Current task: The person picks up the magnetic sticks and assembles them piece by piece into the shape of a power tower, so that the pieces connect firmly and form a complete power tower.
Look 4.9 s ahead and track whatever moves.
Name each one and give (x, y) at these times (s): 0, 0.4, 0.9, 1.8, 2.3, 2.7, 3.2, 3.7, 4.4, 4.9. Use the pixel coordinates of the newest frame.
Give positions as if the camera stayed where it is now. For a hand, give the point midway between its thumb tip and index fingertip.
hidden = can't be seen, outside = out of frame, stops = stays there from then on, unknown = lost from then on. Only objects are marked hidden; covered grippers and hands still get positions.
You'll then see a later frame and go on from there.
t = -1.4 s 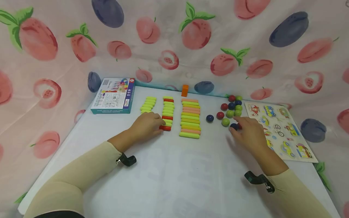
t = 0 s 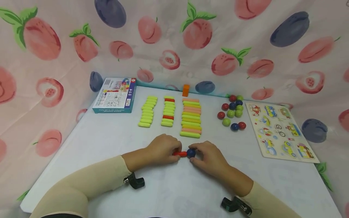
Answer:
short red magnetic stick: (181, 154) (181, 156) (186, 163) (184, 157) (167, 157) (162, 158) (157, 157) (157, 158) (152, 159) (151, 159)
dark blue ball: (191, 153) (191, 152) (181, 152) (174, 150) (166, 146) (162, 147) (157, 145) (157, 147) (155, 146) (152, 145)
dark blue ball: (234, 127) (234, 127) (226, 137) (194, 163) (167, 168) (162, 170) (156, 168) (157, 170) (151, 170) (150, 170)
short lime-green magnetic stick: (167, 124) (167, 124) (167, 124) (167, 124) (167, 124) (167, 124) (169, 132) (167, 148) (164, 149) (163, 149)
left hand: (181, 155) (191, 148) (183, 155) (177, 153) (168, 146) (164, 147) (159, 146) (161, 147) stops
right hand: (191, 153) (234, 128) (225, 137) (193, 163) (169, 166) (171, 125) (171, 135) (168, 148) (170, 130) (171, 125)

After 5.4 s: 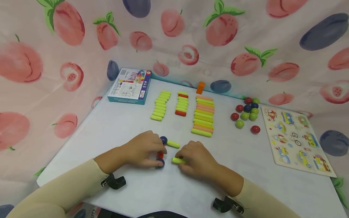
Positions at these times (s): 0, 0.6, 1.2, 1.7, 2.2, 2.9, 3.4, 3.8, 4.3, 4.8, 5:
short red magnetic stick: (161, 155) hidden hidden (163, 155) (164, 157) (166, 160) (167, 160) (167, 162) (185, 157) (191, 156) (191, 157)
dark blue ball: (163, 140) (164, 139) hidden hidden hidden (157, 154) (156, 155) (156, 159) (176, 165) (183, 166) (183, 166)
dark blue ball: (160, 163) (161, 161) (161, 162) (160, 162) (158, 162) (177, 167) (178, 165) (178, 166) (194, 150) (197, 148) (198, 148)
short lime-green magnetic stick: (173, 144) (175, 144) (175, 143) (177, 145) (177, 149) (170, 149) (165, 150) (164, 151) (174, 153) (179, 154) (179, 154)
short lime-green magnetic stick: (179, 160) (172, 162) (173, 162) (172, 165) (169, 166) (182, 157) (178, 152) (175, 151) (183, 147) (186, 146) (187, 146)
green ball: (239, 124) (239, 124) (239, 124) (190, 152) (184, 154) (179, 147) (174, 142) (172, 142) (173, 142) (175, 143) (176, 144)
left hand: (166, 157) (168, 163) (177, 145) (179, 147) (183, 151) (180, 145) (177, 142) (175, 141) (175, 143) (177, 144) (179, 137)
right hand: (178, 160) (172, 163) (239, 123) (190, 151) (181, 159) (187, 155) (180, 155) (177, 156) (192, 151) (197, 148) (197, 149)

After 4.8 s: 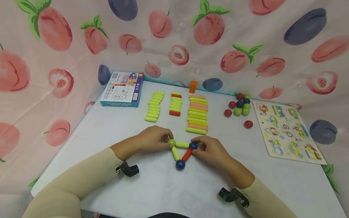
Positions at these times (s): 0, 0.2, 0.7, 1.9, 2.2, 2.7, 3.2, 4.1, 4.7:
dark blue ball: (181, 165) (180, 165) (180, 165) (182, 168) (185, 172) (186, 173) (186, 173) (190, 173) (190, 161)
dark blue ball: (193, 146) (194, 147) (194, 147) (192, 147) (189, 149) (189, 149) (189, 149) (189, 149) (176, 145)
short lime-green magnetic stick: (176, 154) (176, 153) (175, 153) (175, 158) (176, 163) (176, 164) (176, 164) (179, 166) (178, 164)
short lime-green magnetic stick: (182, 145) (183, 145) (183, 145) (181, 148) (179, 151) (178, 153) (178, 153) (179, 154) (171, 154)
green ball: (171, 143) (172, 143) (172, 143) (169, 148) (168, 155) (168, 158) (168, 158) (169, 161) (166, 166)
short red magnetic stick: (174, 113) (174, 113) (176, 114) (171, 141) (168, 149) (168, 151) (168, 151) (169, 155) (165, 160)
short lime-green magnetic stick: (175, 110) (175, 110) (175, 110) (175, 110) (175, 110) (176, 113) (185, 123) (190, 144) (174, 139)
left hand: (173, 143) (175, 136) (176, 115) (173, 144) (170, 153) (169, 156) (169, 157) (180, 140) (176, 143)
right hand: (193, 147) (193, 147) (193, 148) (191, 147) (184, 121) (178, 114) (184, 125) (190, 170) (191, 161)

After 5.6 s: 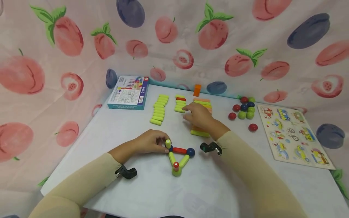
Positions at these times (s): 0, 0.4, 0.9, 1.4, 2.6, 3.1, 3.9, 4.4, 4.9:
dark blue ball: (191, 152) (191, 152) (191, 152) (191, 152) (193, 150) (197, 148) stops
short lime-green magnetic stick: (168, 144) (169, 144) (169, 144) (169, 144) (172, 143) (176, 142) stops
short lime-green magnetic stick: (179, 110) (180, 113) (185, 116) (193, 147) (195, 144) (199, 143) stops
red ball: (253, 127) (253, 127) (253, 127) (253, 127) (253, 127) (253, 127) (197, 126) (176, 135) (176, 136)
left hand: (170, 149) (170, 148) (170, 148) (170, 148) (172, 148) (177, 145) (178, 142) (176, 143) (176, 138)
right hand: (184, 115) (181, 114) (185, 117) (194, 147) (194, 150) (228, 130) (197, 126) (175, 136) (229, 111)

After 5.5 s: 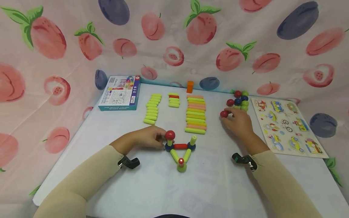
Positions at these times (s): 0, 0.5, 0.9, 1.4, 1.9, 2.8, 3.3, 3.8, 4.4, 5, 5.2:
short red magnetic stick: (181, 146) (187, 153) (188, 152) (188, 152) (188, 152) (186, 170) (186, 170) (186, 170) (186, 170) (187, 166) (187, 159)
dark blue ball: (191, 146) (191, 146) (190, 146) (191, 147) (191, 146) (176, 164) (175, 164) (175, 164) (175, 164) (175, 170) (178, 168)
dark blue ball: (169, 147) (181, 166) (183, 168) (183, 168) (183, 168) (197, 179) (197, 179) (197, 179) (197, 179) (198, 164) (195, 152)
short lime-green magnetic stick: (187, 156) (197, 154) (198, 155) (198, 155) (198, 155) (186, 158) (186, 158) (186, 158) (186, 158) (179, 154) (175, 153)
short lime-green magnetic stick: (174, 156) (193, 165) (195, 166) (195, 166) (195, 166) (196, 162) (196, 162) (196, 162) (196, 162) (189, 154) (184, 148)
green ball: (182, 167) (205, 166) (206, 166) (206, 166) (206, 166) (196, 153) (196, 153) (195, 153) (196, 153) (182, 147) (174, 144)
short red magnetic stick: (181, 162) (207, 162) (209, 162) (209, 162) (209, 162) (199, 149) (200, 149) (198, 148) (197, 148) (182, 142) (173, 141)
short lime-green magnetic stick: (170, 142) (182, 163) (183, 165) (183, 165) (183, 165) (198, 177) hidden hidden hidden (198, 162) (194, 151)
short lime-green magnetic stick: (193, 140) (192, 140) (192, 140) (192, 141) (191, 142) (176, 161) stops
red ball: (170, 135) (182, 156) (185, 158) (185, 158) (185, 158) (201, 172) (201, 172) (201, 172) (201, 172) (203, 155) (199, 143)
red ball: (224, 114) (221, 120) (208, 128) (193, 134) (193, 134) (175, 155) (175, 156) (175, 156) (175, 156) (176, 163) (180, 161)
green ball: (236, 108) (236, 108) (236, 108) (236, 108) (236, 108) (236, 108) (236, 109) (201, 141) (199, 142) (183, 135) (174, 134)
left hand: (168, 145) (179, 166) (184, 143) (193, 141) (190, 143) (174, 160) (201, 147) (198, 149) (196, 151) (184, 146) (176, 144)
right hand: (224, 114) (221, 120) (207, 127) (193, 133) (208, 148) (206, 139) (234, 110) (203, 138) (212, 152) (199, 164) (197, 152)

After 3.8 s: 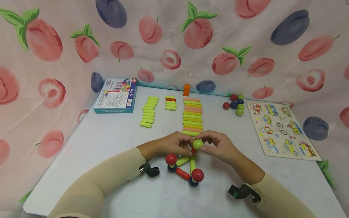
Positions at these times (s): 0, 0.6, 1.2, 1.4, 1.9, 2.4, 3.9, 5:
short red magnetic stick: (183, 174) (183, 174) (184, 169) (184, 163) (184, 162) (184, 162) (185, 165) (186, 157)
dark blue ball: (172, 168) (172, 168) (172, 173) (174, 172) (174, 172) (174, 172) (175, 173) (194, 165)
dark blue ball: (194, 182) (194, 182) (195, 167) (192, 156) (190, 155) (190, 155) (193, 160) (177, 150)
short lime-green magnetic stick: (183, 161) (183, 161) (175, 158) (172, 157) (171, 157) (171, 157) (174, 158) (184, 168)
short lime-green magnetic stick: (193, 165) (193, 165) (186, 157) (181, 152) (180, 151) (180, 151) (182, 154) hidden
green ball: (192, 156) (192, 156) (178, 150) (171, 148) (169, 148) (170, 148) (174, 150) (172, 173)
short red magnetic stick: (194, 151) (193, 151) (178, 145) (170, 144) (169, 144) (169, 143) (174, 145) (172, 170)
short lime-green magnetic stick: hidden hidden (195, 166) (191, 155) (185, 153) stops
red ball: (197, 175) (197, 175) (200, 159) (196, 146) (195, 145) (195, 145) (198, 155) (184, 138)
red ball: (171, 159) (171, 159) (172, 166) (177, 165) (177, 165) (177, 165) (177, 167) (202, 156)
green ball: (197, 144) (196, 145) (179, 139) (170, 137) (168, 137) (168, 136) (175, 138) (172, 163)
long yellow-green magnetic stick: (191, 133) (191, 133) (191, 133) (191, 133) (190, 134) (190, 136) (185, 149) (175, 154)
left hand: (194, 152) (193, 154) (180, 149) (173, 148) (171, 146) (171, 146) (174, 148) (179, 140)
right hand: (200, 141) (208, 155) (196, 168) (194, 156) (194, 137) (191, 139) (194, 160) (194, 135)

